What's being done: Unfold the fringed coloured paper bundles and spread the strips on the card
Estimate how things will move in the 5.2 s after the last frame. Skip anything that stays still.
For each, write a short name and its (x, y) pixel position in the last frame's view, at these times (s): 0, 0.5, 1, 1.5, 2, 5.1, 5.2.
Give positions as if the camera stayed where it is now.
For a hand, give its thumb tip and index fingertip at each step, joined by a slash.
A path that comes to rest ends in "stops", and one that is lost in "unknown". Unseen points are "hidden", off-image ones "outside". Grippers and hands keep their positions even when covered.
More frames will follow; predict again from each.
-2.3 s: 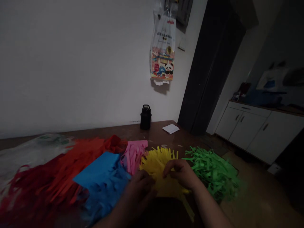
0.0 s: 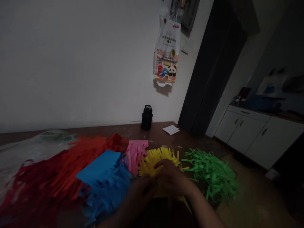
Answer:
yellow fringed paper sheet: (158, 167) (160, 170) (158, 165) (161, 169) (168, 171) hidden hidden
right hand: (164, 185)/(156, 180) (169, 175)/(170, 176) (163, 202)/(143, 183) (170, 190)/(173, 192) (179, 189)/(179, 190) outside unknown

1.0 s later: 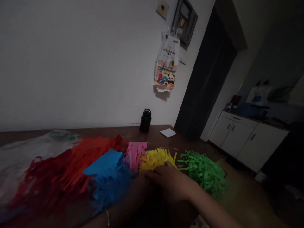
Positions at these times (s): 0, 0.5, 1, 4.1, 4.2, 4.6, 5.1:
yellow fringed paper sheet: (157, 162) (159, 167) (166, 169) outside outside outside outside
right hand: (162, 194)/(145, 177) (168, 185)/(170, 187) (175, 185)/(175, 186) outside outside outside outside

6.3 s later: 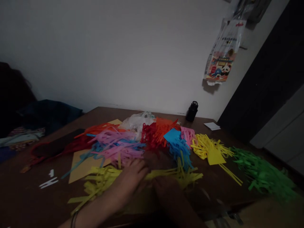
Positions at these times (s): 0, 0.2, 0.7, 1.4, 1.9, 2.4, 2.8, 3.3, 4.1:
yellow fringed paper sheet: (151, 175) (151, 177) (150, 185) (147, 186) (145, 187) (142, 188) (142, 184) (145, 188) (142, 188)
left hand: (144, 178)/(148, 175) (145, 184)/(147, 184) (140, 189)/(142, 196) (135, 192)/(137, 200) (134, 184)/(136, 187) (133, 183)/(135, 186) (142, 183)/(139, 191) (134, 186)/(135, 191) (136, 186)/(137, 193)
right hand: (156, 188)/(154, 186) (156, 184)/(153, 182) (159, 187)/(160, 192) (156, 186)/(156, 187) (158, 181)/(158, 184) (145, 191)/(150, 193) (144, 189)/(148, 192) (156, 185)/(157, 187) (145, 188)/(148, 190)

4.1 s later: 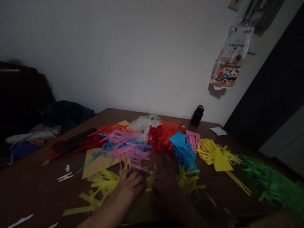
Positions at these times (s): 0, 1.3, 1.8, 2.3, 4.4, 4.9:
yellow fringed paper sheet: (149, 189) (153, 181) (148, 166) (162, 157) hidden hidden
left hand: (143, 186)/(144, 193) (147, 186)/(150, 188) (143, 196)/(158, 189) (147, 178)/(152, 179) (145, 129)/(143, 130) unknown
right hand: (151, 189)/(154, 192) (154, 189)/(153, 188) (176, 152)/(173, 156) (195, 143)/(190, 142) unknown

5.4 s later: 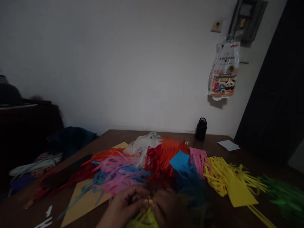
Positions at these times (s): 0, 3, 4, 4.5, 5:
yellow fringed paper sheet: (147, 214) (135, 159) stops
right hand: (156, 202)/(157, 212) (161, 226)/outside outside/(187, 227) outside outside

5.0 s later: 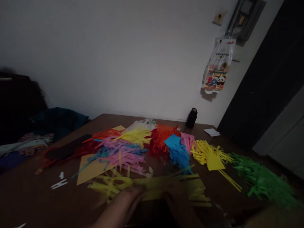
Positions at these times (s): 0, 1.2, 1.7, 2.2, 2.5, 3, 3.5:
yellow fringed paper sheet: (153, 188) (152, 186) (151, 189) (149, 188) (146, 187) (146, 193) (149, 193)
left hand: (143, 194)/(145, 202) (142, 194)/(148, 192) (137, 190)/(138, 196) (138, 183)/(140, 184) (139, 185)/(142, 182) (142, 191)/(139, 201) (134, 189)/(135, 192)
right hand: (168, 192)/(163, 197) (156, 192)/(155, 194) (166, 187)/(163, 193) (158, 184)/(158, 186) (150, 190)/(154, 195) (148, 194)/(152, 199) (164, 188)/(163, 189)

